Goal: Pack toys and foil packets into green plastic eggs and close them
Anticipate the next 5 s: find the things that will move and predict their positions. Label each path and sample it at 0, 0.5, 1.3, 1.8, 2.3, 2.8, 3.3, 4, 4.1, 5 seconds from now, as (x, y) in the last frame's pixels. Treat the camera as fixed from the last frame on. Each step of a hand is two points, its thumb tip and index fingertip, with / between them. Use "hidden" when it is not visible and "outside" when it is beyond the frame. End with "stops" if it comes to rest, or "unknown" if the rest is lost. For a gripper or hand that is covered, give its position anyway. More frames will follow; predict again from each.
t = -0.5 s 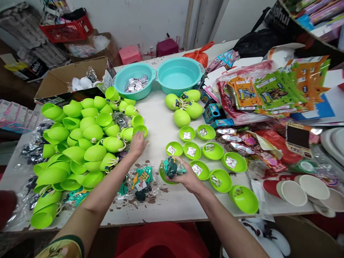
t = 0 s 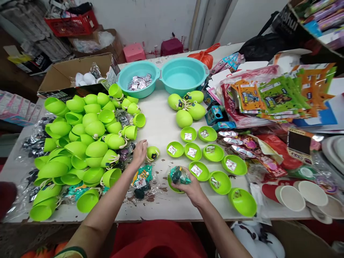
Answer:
teal toy in clear bag: (180, 176) (181, 174) (188, 186) hidden hidden hidden hidden hidden hidden hidden
green egg bottom half: (175, 183) (180, 178) (190, 191) (191, 193) (200, 202) (194, 204) (190, 199) (192, 190) (191, 190) (190, 193)
green egg top half with cord: (153, 153) (172, 177) (177, 188) (174, 190) (178, 202) (173, 202) (171, 196) (171, 186) (170, 186) (171, 190)
left hand: (150, 146)/(149, 142) (172, 176)/(168, 161) (176, 199)/(180, 177) (177, 200)/(177, 174) (169, 218)/(186, 211) (170, 224)/(178, 192) (173, 216)/(174, 179) (175, 197)/(172, 169) (173, 197)/(171, 170) (175, 187)/(173, 174)
right hand: (171, 184)/(176, 168) (175, 178)/(178, 164) (186, 198)/(180, 169) (174, 213)/(182, 168) (187, 228)/(182, 180) (180, 231)/(178, 183) (174, 223)/(176, 175) (176, 207)/(179, 169) (175, 208)/(177, 169) (179, 210)/(178, 174)

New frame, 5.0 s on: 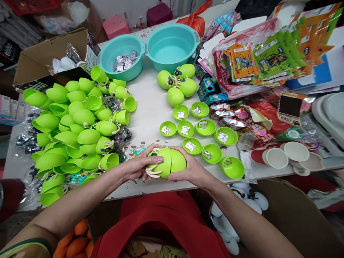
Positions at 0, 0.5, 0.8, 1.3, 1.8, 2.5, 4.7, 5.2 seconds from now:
green egg bottom half: (178, 163) (177, 160) (180, 156) (176, 129) (159, 90) stops
green egg top half with cord: (161, 163) (161, 161) (164, 156) (161, 129) (158, 96) stops
teal toy in clear bag: (138, 152) (138, 152) (138, 152) (138, 152) (138, 152) (140, 154) (156, 143) (162, 149)
left hand: (164, 159)/(165, 150) (167, 153)/(163, 151) (168, 143)/(164, 148) (160, 119)/(158, 118) (157, 98)/(148, 95) (144, 158)/(149, 149) (161, 142)/(159, 146) (169, 150)/(170, 150)
right hand: (168, 178)/(169, 149) (166, 165)/(168, 146) (172, 160)/(172, 141) (167, 142)/(180, 122) (175, 147)/(178, 143) (143, 157)/(153, 141) unknown

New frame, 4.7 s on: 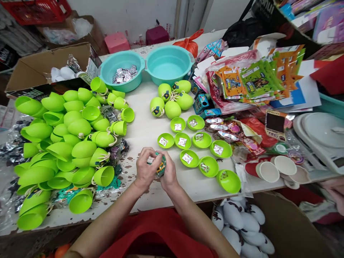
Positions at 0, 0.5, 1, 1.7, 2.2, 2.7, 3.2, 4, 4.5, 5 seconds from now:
teal toy in clear bag: (159, 164) (163, 169) (164, 142) (162, 155) (146, 154) (161, 147) (173, 158) (180, 180) hidden hidden
green egg bottom half: (166, 141) (166, 141) (164, 149) (164, 157) (159, 158) (159, 156) (173, 165) (178, 183) (183, 176) (182, 183)
green egg top half with cord: (127, 115) (127, 115) (127, 115) (127, 115) (127, 115) (127, 114) (149, 154) (165, 176) (167, 173) (168, 174)
left hand: (159, 156)/(158, 161) (167, 165)/(169, 165) (166, 144)/(167, 144) (160, 152)/(165, 151) (158, 157)/(157, 153) (137, 117)/(140, 115) (143, 145)/(144, 144) (168, 186)/(172, 167) (171, 183)/(168, 162) (170, 179)/(173, 158)

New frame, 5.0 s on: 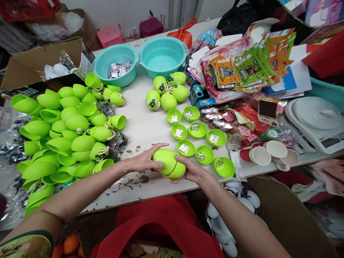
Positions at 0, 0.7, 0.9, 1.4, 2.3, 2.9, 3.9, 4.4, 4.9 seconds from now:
green egg bottom half: (178, 168) (178, 162) (178, 160) (175, 158) (171, 160) (173, 165) (173, 165) (173, 165) (172, 168)
green egg top half with cord: (164, 161) (163, 153) (162, 152) (157, 146) (158, 154) (162, 159) (156, 162) stops
left hand: (166, 164)/(169, 146) (168, 151)/(166, 142) (166, 155)/(164, 141) (159, 143)/(155, 134) (162, 155)/(157, 144) (164, 164)/(162, 149) (159, 165)/(159, 151) (160, 176)/(162, 149) (160, 173)/(162, 152)
right hand: (173, 155)/(164, 159) (178, 149)/(174, 148) (178, 147)/(174, 148) (176, 144)/(173, 141) (168, 153)/(168, 146) (170, 152)/(170, 149) (163, 177)/(161, 146) (167, 157)/(163, 148) (166, 168)/(161, 151)

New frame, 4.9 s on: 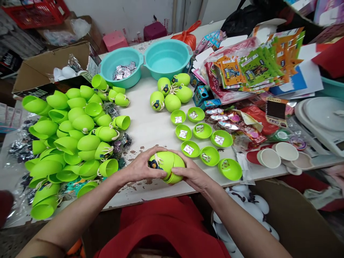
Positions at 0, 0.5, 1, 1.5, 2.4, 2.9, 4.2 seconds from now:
green egg bottom half: (177, 168) (177, 165) (176, 167) (178, 165) (177, 164) (170, 143) (175, 81)
green egg top half with cord: (162, 164) (160, 162) (160, 166) (163, 166) (165, 161) (163, 143) (174, 87)
left hand: (166, 173)/(167, 152) (167, 167)/(163, 150) (163, 163)/(162, 151) (166, 155)/(166, 151) (164, 145)/(163, 146) (159, 127)/(161, 134) (110, 119)/(111, 114)
right hand: (172, 168)/(166, 151) (169, 169)/(167, 149) (166, 178)/(170, 148) (167, 182)/(172, 151) (163, 163)/(178, 148) (169, 131)/(168, 139) (161, 155)/(164, 154)

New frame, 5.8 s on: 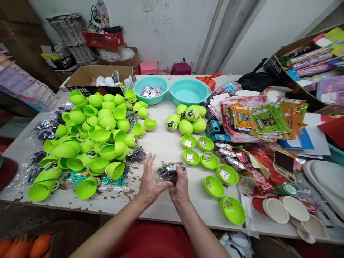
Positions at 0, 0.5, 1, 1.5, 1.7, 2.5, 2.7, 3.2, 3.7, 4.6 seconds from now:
dark purple toy in clear bag: (169, 173) (169, 188) (180, 196) (168, 169) (175, 169) (171, 157) (170, 154) (177, 158) (183, 161) (186, 180)
green egg bottom half: (196, 176) (196, 176) (196, 176) (172, 174) (179, 173) (180, 175) (178, 153) (180, 153) (178, 164) (188, 183)
green egg top half with cord: (150, 125) (150, 125) (150, 125) (150, 125) (150, 125) (150, 125) (150, 125) (150, 125) (161, 136) (177, 174)
left hand: (171, 178)/(163, 163) (177, 192)/(175, 181) (188, 208)/(190, 196) (177, 167)/(173, 170) (183, 168)/(185, 166) unknown

